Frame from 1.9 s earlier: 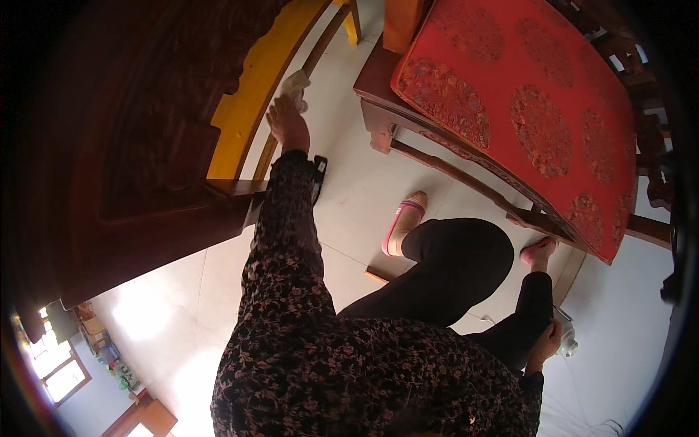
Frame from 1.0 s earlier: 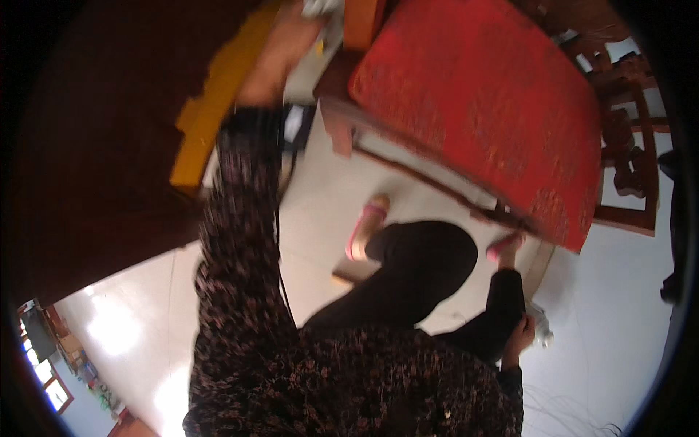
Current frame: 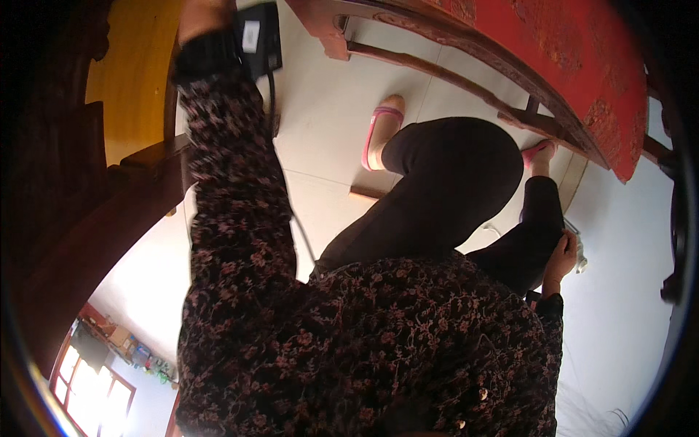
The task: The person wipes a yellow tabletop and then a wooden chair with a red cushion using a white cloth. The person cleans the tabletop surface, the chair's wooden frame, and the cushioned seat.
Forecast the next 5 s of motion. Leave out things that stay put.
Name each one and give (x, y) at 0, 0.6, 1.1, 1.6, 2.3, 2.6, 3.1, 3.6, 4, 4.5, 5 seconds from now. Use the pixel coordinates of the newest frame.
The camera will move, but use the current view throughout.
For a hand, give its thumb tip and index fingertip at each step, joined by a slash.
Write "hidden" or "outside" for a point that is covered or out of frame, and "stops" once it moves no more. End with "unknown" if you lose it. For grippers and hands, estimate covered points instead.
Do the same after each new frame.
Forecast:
white cleaning cloth: hidden (236, 94) (261, 111) (314, 101) (352, 71) (372, 53) (500, 122) (521, 163) (594, 137) (565, 125) (534, 116)
left hand: outside (252, 109)/(248, 100) (270, 135)/(268, 124) (298, 113)/(294, 112) (356, 79)/(361, 70) (376, 56)/(381, 46) (498, 113)/(498, 101) (488, 127)/(474, 109) (554, 91)/(588, 68) (522, 90)/(585, 87) (584, 111)/(598, 80)
right hand: (565, 236)/(564, 231) (562, 245)/(560, 237) (561, 245)/(559, 237) (562, 243)/(560, 236) (561, 246)/(560, 239) (557, 248)/(556, 241) (541, 201)/(545, 181) (527, 178)/(528, 159) (578, 141)/(575, 132) (549, 123)/(559, 110) (543, 121)/(519, 119)

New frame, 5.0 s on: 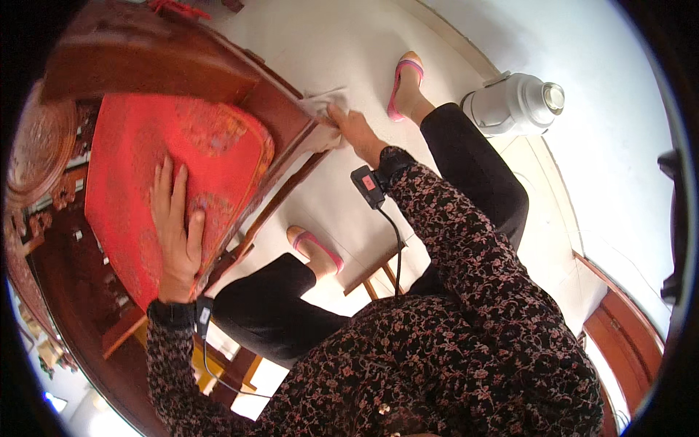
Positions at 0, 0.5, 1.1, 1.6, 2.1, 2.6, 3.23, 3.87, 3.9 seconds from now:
white cleaning cloth: (324, 111) (308, 105) (268, 132) (147, 93) (239, 152) (68, 123) (112, 183) (306, 110) (310, 96)
left hand: (202, 209)/(182, 165) (199, 315)/(157, 270) (221, 371)/(164, 337) (222, 359)/(173, 324) (224, 355)/(179, 321) (221, 345)/(179, 315) (214, 332)/(175, 307) stops
right hand: (326, 108)/(330, 125) (298, 104)/(317, 112) (281, 150)/(273, 136) (151, 136)/(154, 134) (259, 205)/(234, 181) (87, 180)/(105, 155) (162, 215)/(149, 196) (305, 86)/(311, 105) (302, 94)/(308, 106)

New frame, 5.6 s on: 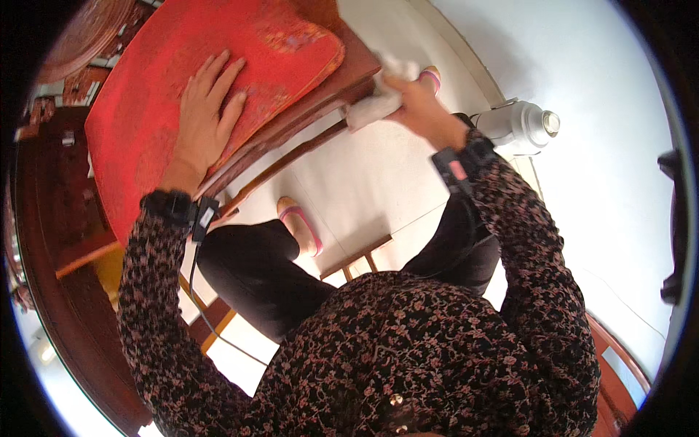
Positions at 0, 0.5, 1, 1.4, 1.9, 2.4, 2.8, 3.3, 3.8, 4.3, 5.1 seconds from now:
white cleaning cloth: (382, 93) (414, 88) (447, 87) (361, 85) outside outside outside (420, 1) (393, 1) outside (436, 74)
left hand: (243, 94)/(244, 60) (207, 137)/(198, 108) (222, 140)/(204, 108) (237, 178)/(209, 135) (235, 179)/(209, 136) (237, 179)/(211, 137) (236, 179)/(211, 136) (240, 180)/(207, 143) (240, 180)/(204, 144) (241, 181)/(206, 142) (237, 177)/(203, 139)
right hand: (380, 91)/(373, 85) (417, 91)/(416, 82) (463, 85)/(456, 67) (404, 79)/(401, 63) outside outside outside (438, 5)/outside (427, 9)/(419, 1) outside (450, 77)/(441, 69)

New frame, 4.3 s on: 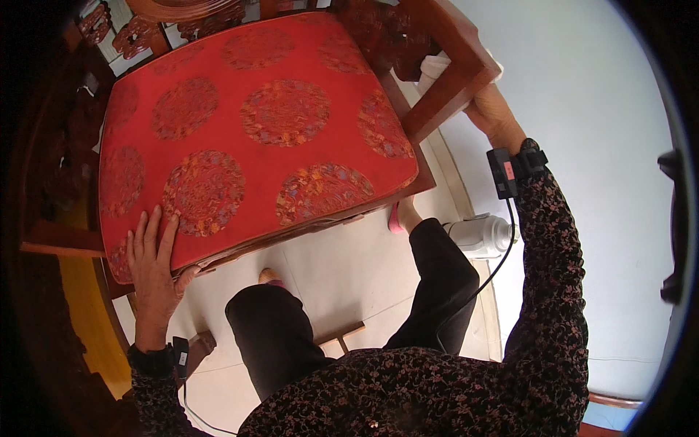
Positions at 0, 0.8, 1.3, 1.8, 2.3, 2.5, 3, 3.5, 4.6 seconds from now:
white cleaning cloth: (439, 71) (419, 185) (381, 200) (310, 245) (248, 265) (254, 270) (56, 277) (124, 188) (231, 93)
left hand: (204, 268)/(173, 215) (200, 262)/(171, 210) (308, 265)/(303, 223) (288, 262)/(284, 224) (245, 265)/(238, 226) (239, 283)/(226, 237) (81, 284)/(77, 276) (114, 200)/(111, 186) (216, 105)/(218, 97)
right hand: (461, 66)/(451, 54) (433, 189)/(425, 180) (414, 174)/(389, 165) (376, 195)/(356, 186) (315, 247)/(299, 221) (284, 280)/(273, 247) (303, 231)/(287, 215) (402, 193)/(391, 181) (414, 276)/(411, 267)

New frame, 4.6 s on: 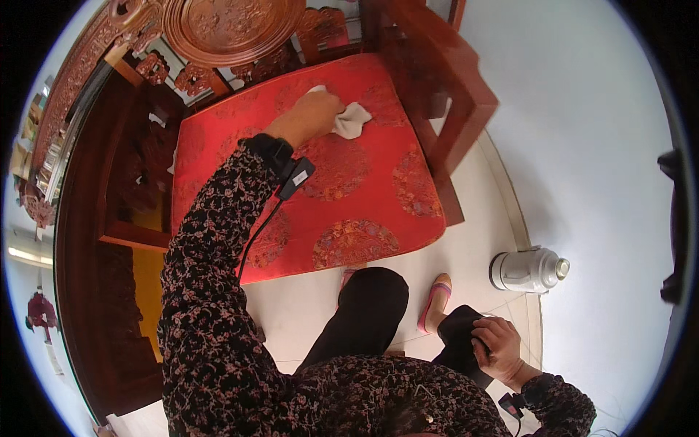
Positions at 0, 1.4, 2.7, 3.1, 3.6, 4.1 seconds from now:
white cleaning cloth: (345, 116) (353, 70) (399, 14) (352, 34) (367, 76) (413, 94)
left hand: (328, 125)/(330, 117) (342, 72)/(340, 69) (392, 12)/outside (358, 43)/(359, 33) (367, 82)/(375, 69) (411, 111)/(416, 89)

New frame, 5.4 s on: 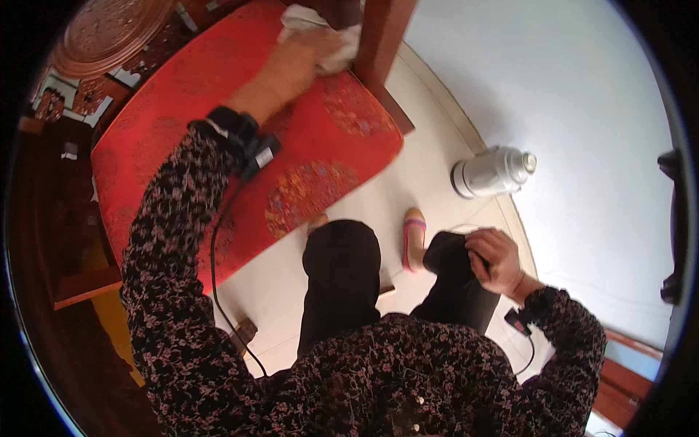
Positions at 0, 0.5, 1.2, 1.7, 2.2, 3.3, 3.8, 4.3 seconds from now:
white cleaning cloth: (321, 38) (408, 87) (404, 126) (169, 94) (127, 104) (89, 145) (96, 137) (131, 96)
left hand: (322, 58)/(348, 42) (383, 101)/(409, 90) (381, 147)/(396, 129) (145, 94)/(144, 76) (114, 111)/(112, 109) (94, 134)/(92, 137) (88, 136)/(86, 137) (138, 92)/(131, 92)
right hand: (475, 254)/(473, 247) (472, 257)/(476, 252) (469, 248)/(473, 245) (467, 253)/(466, 248) (456, 234)/(453, 230) (471, 236)/(467, 232) stops

